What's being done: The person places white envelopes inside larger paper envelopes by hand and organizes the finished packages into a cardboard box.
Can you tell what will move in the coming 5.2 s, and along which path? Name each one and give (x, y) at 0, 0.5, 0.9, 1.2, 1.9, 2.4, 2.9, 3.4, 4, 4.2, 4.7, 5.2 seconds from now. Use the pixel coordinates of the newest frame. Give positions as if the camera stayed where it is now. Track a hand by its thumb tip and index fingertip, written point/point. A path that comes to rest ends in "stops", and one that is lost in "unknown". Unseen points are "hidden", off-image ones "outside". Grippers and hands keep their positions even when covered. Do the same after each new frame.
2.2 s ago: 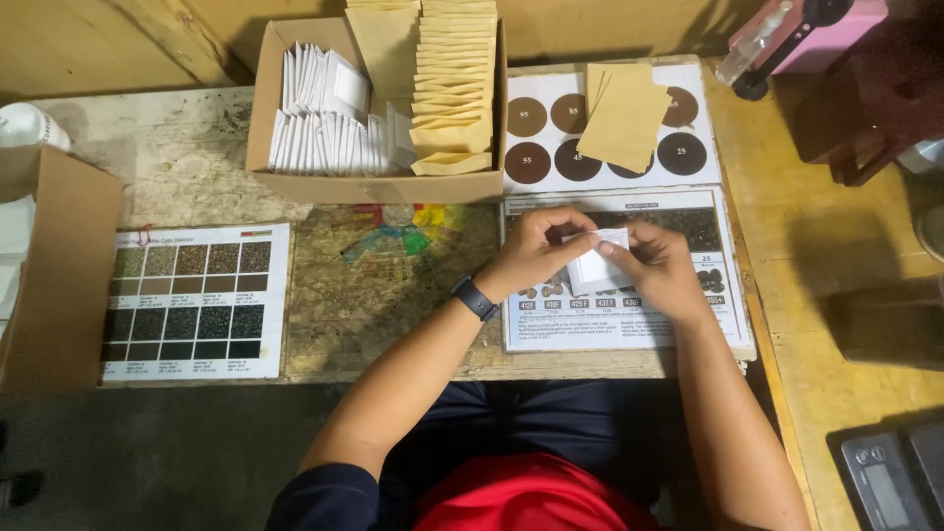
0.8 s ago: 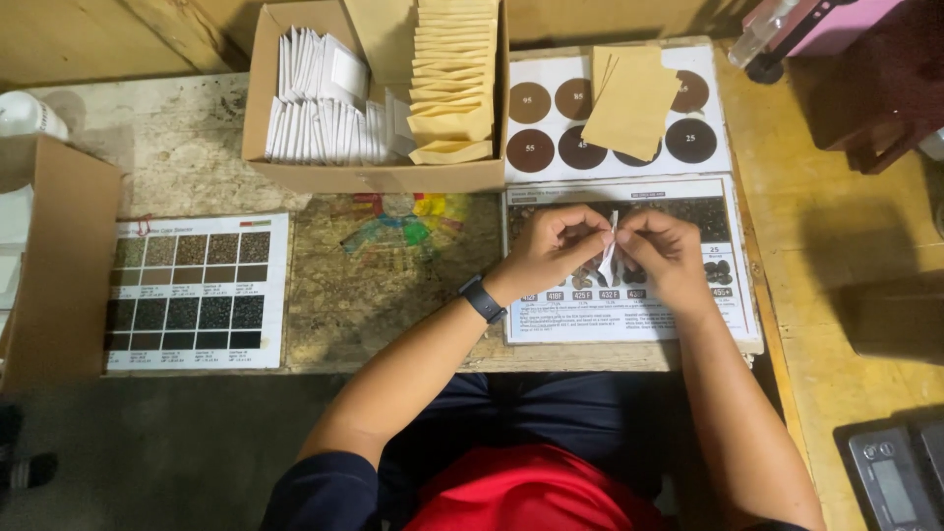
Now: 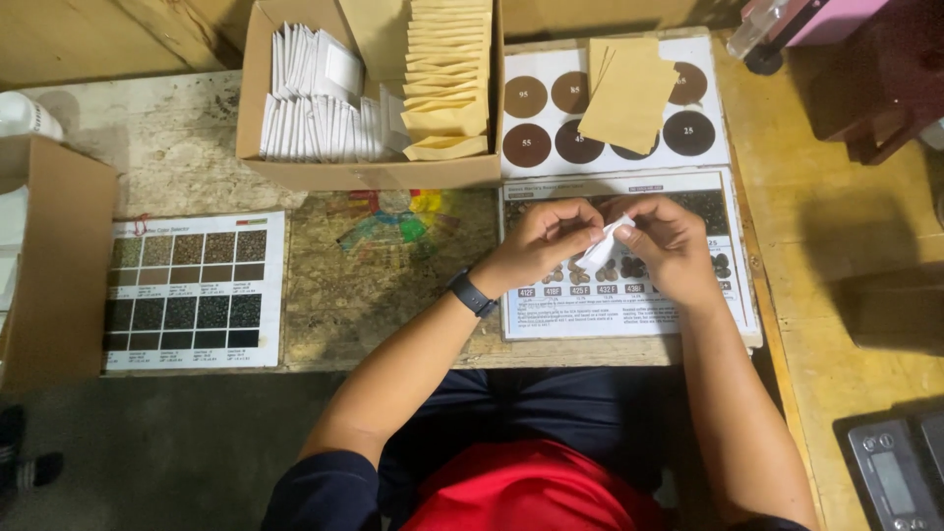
white paper sachet: (603, 245) (620, 228) (611, 238) (610, 239) (604, 245) (609, 218) (606, 233) stops
tan paper envelope: (628, 103) (628, 103) (628, 103) (628, 103) (628, 103) (628, 103) (624, 98) (622, 81) (566, 253) (570, 269) (575, 274) (589, 249)
left hand: (599, 235)/(605, 241) (605, 239)/(609, 235) (599, 227)/(602, 225) (597, 228)/(598, 226) (593, 219)/(595, 218) (585, 216)/(589, 212) (574, 202)/(569, 183) (575, 200)/(572, 178) (605, 275)/(590, 193) (608, 292)/(597, 212) (606, 291)/(603, 230) (578, 274)/(609, 189)
right hand: (614, 229)/(617, 222) (620, 222)/(623, 218) (619, 227)/(621, 224) (612, 227)/(610, 227) (598, 234)/(599, 233) (601, 224)/(610, 218) (623, 150)/(628, 128) (655, 99)/(648, 105) (583, 267)/(583, 264) (593, 289)/(594, 282) (597, 298)/(602, 287) (634, 262)/(624, 258)

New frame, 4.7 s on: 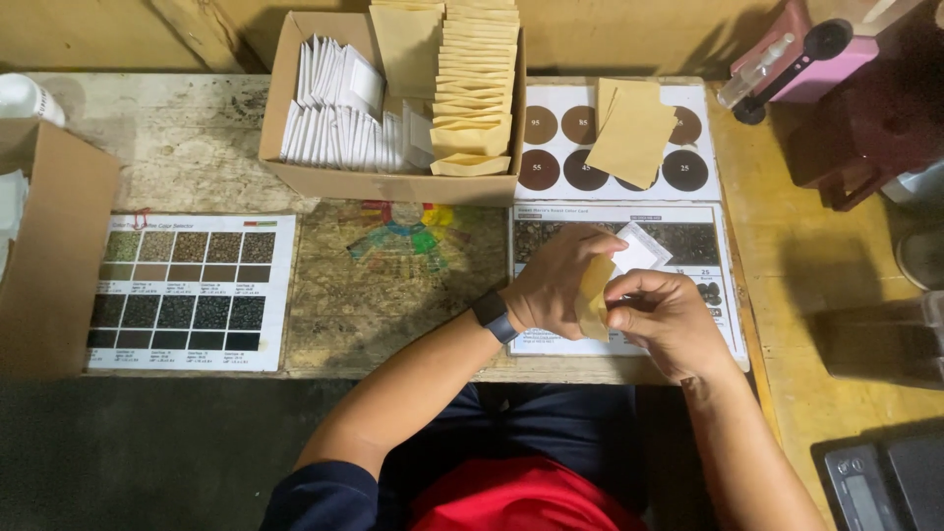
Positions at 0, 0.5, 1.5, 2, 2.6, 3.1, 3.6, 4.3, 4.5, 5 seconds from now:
tan paper envelope: (593, 292) (608, 270) (609, 275) (594, 248) (581, 240) (530, 236) stops
left hand: (618, 310)/(623, 252) (588, 294)/(629, 215) (576, 291)/(641, 228) (569, 272)/(608, 197) (591, 297)/(580, 185) (615, 245)/(611, 247) (616, 238)/(614, 236) (609, 246)/(605, 249) (606, 238)/(603, 239) (607, 248)/(609, 244)
right hand: (605, 318)/(609, 308) (644, 285)/(635, 280) (628, 291)/(607, 294) (683, 263)/(669, 250) (631, 279)/(667, 245) (625, 255)/(637, 240) (644, 238)/(644, 235) (623, 239)/(630, 229) (609, 259)/(618, 243) (645, 234)/(652, 230)

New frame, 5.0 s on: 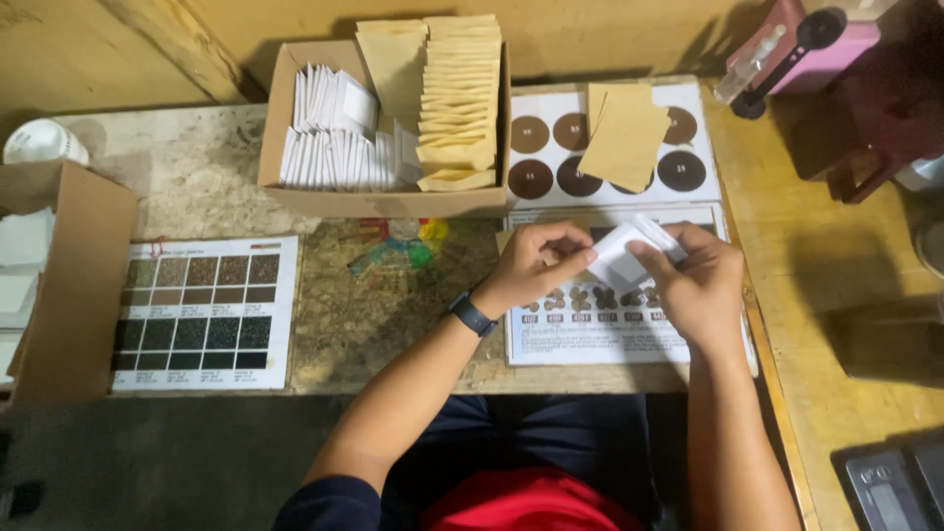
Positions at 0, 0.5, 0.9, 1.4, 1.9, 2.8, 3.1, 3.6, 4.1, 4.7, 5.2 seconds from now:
white paper sachet: (633, 254) (607, 273) (598, 282) (605, 279) (625, 272) (650, 266) (668, 278) (665, 264) stops
tan paper envelope: (522, 245) (522, 245) (522, 245) (522, 245) (522, 245) (522, 245) (567, 254) (579, 254) (587, 267) (597, 271) (597, 285)
left hand: (597, 256)/(598, 252) (593, 247)/(594, 251) (599, 251)/(599, 257) (594, 250)/(594, 256) (593, 257)/(598, 260) (600, 261)/(598, 263) (582, 279)/(586, 228) (586, 281)/(605, 224) (585, 292)/(619, 234) (583, 298)/(617, 228) (578, 309)/(626, 243)
right hand: (633, 241)/(641, 236) (611, 260)/(610, 252) (608, 262)/(604, 273) (612, 269)/(616, 263) (636, 252)/(631, 253) (650, 254)/(643, 250) (672, 270)/(689, 255) (620, 246)/(610, 250) (606, 267)/(598, 270) (596, 277)/(633, 275) (632, 304)/(610, 292)

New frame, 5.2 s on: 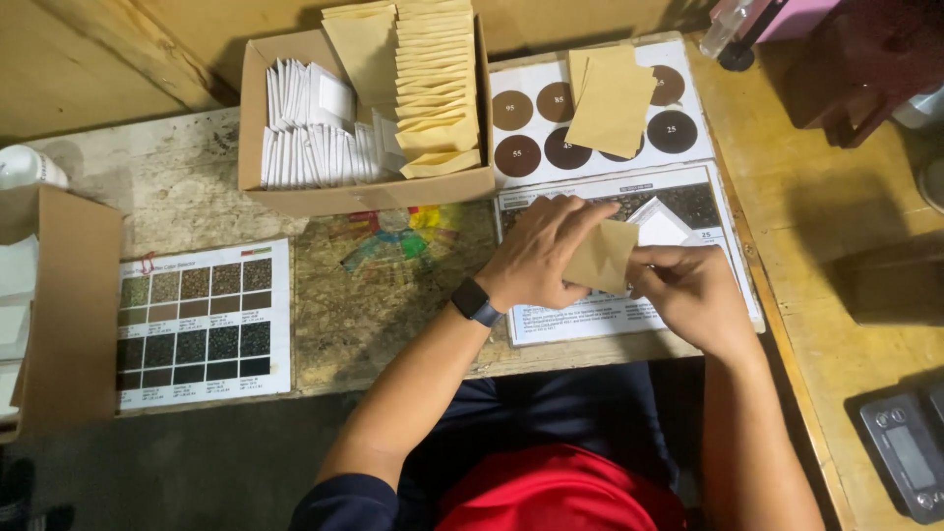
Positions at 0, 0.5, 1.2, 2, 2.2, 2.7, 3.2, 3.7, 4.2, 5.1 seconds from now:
white paper sachet: (658, 229) (658, 229) (658, 229) (666, 240) (673, 261) (677, 275) (684, 280) (677, 269) (676, 258) (674, 259)
tan paper envelope: (594, 255) (597, 257) (599, 254) (581, 228) (585, 236) (594, 254) (597, 262) (604, 268) (602, 265) (602, 260)
left hand: (578, 282)/(619, 210) (570, 274)/(623, 212) (574, 270)/(614, 214) (564, 259)/(583, 188) (562, 262)/(590, 196) (570, 278)/(603, 207) (579, 297)/(611, 213) (582, 302)/(626, 220) (585, 299)/(622, 222) (582, 293)/(623, 218)
right hand: (631, 271)/(609, 262) (624, 276)/(610, 290) (622, 263)/(613, 257) (679, 242)/(695, 224) (697, 248)/(709, 225) (693, 252)/(686, 238) (696, 253)/(685, 238) (675, 256)/(675, 234) (651, 276)/(666, 241) (643, 277)/(672, 240)

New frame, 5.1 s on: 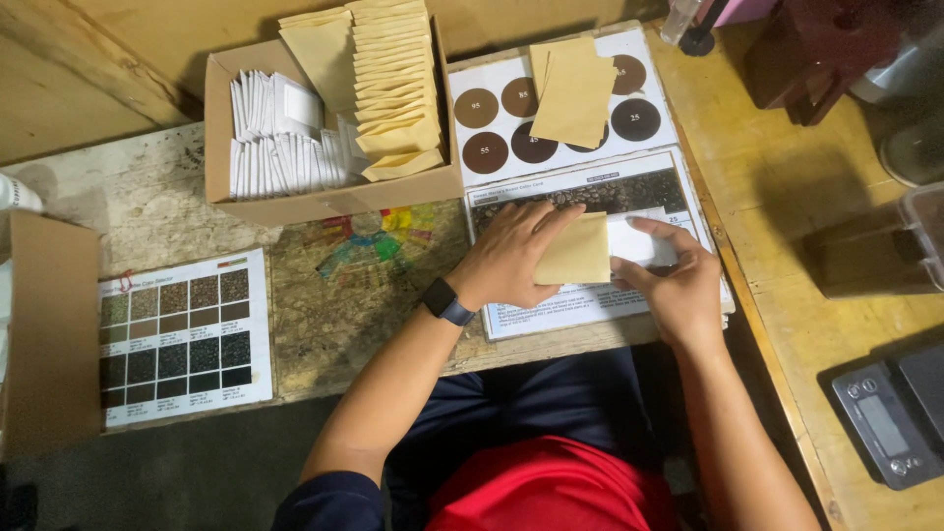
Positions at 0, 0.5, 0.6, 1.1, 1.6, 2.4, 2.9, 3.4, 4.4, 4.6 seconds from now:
white paper sachet: (634, 243) (615, 252) (614, 251) (617, 276) (588, 268) (548, 277) (544, 278) (547, 279) (590, 267) (570, 275)
tan paper envelope: (566, 249) (557, 253) (559, 254) (570, 263) (548, 201) (525, 215) (521, 209) (523, 216) (547, 202) (531, 208)
left hand: (551, 283)/(584, 207) (549, 286)/(579, 208) (549, 287)/(575, 211) (565, 290)/(600, 207) (550, 235)/(562, 182) (545, 214)/(567, 183) (524, 190)/(556, 178) (521, 200)/(539, 194) (550, 216)/(560, 203) (526, 190)/(573, 183)
right hand: (608, 263)/(635, 226) (607, 256)/(615, 230) (606, 260)/(611, 233) (600, 264)/(595, 248) (581, 251)/(580, 224) (571, 285)/(560, 258) (554, 293)/(541, 272) (573, 290)/(552, 232) (593, 259)/(605, 232) (572, 270)/(579, 244)

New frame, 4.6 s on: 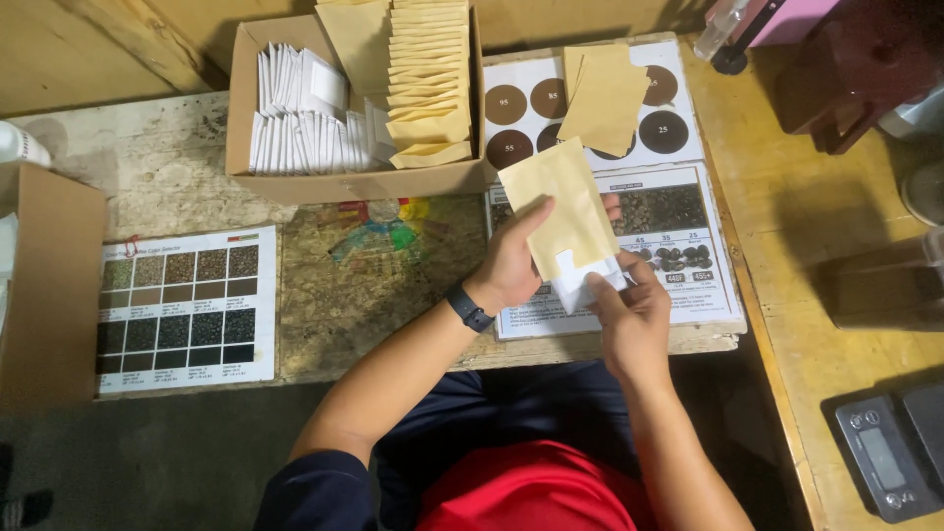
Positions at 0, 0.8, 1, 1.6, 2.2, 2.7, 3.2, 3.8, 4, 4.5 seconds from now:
white paper sachet: (588, 280) (573, 283) (573, 284) (574, 282) (580, 286) (579, 290) (575, 284) (577, 286) (581, 291) (584, 301)
tan paper envelope: (559, 209) (541, 207) (541, 208) (541, 207) (558, 220) (560, 222) (553, 216) (557, 218) (565, 224) (568, 238)
left hand: (557, 191)/(603, 188) (518, 174)/(572, 168) (514, 172)/(570, 169) (511, 173)/(576, 171) (539, 189)/(599, 198) (536, 193)/(603, 199) (537, 199)/(593, 184) (538, 200)/(595, 182) (547, 207)/(607, 193) (550, 208)/(611, 201)
right hand: (590, 275)/(599, 251) (583, 289)/(589, 262) (583, 288)/(588, 259) (583, 289)/(588, 260) (579, 274)/(584, 259) (576, 276)/(572, 267) (571, 278)/(566, 279) (572, 272)/(572, 264) (578, 278)/(579, 268) (573, 285)/(577, 279)

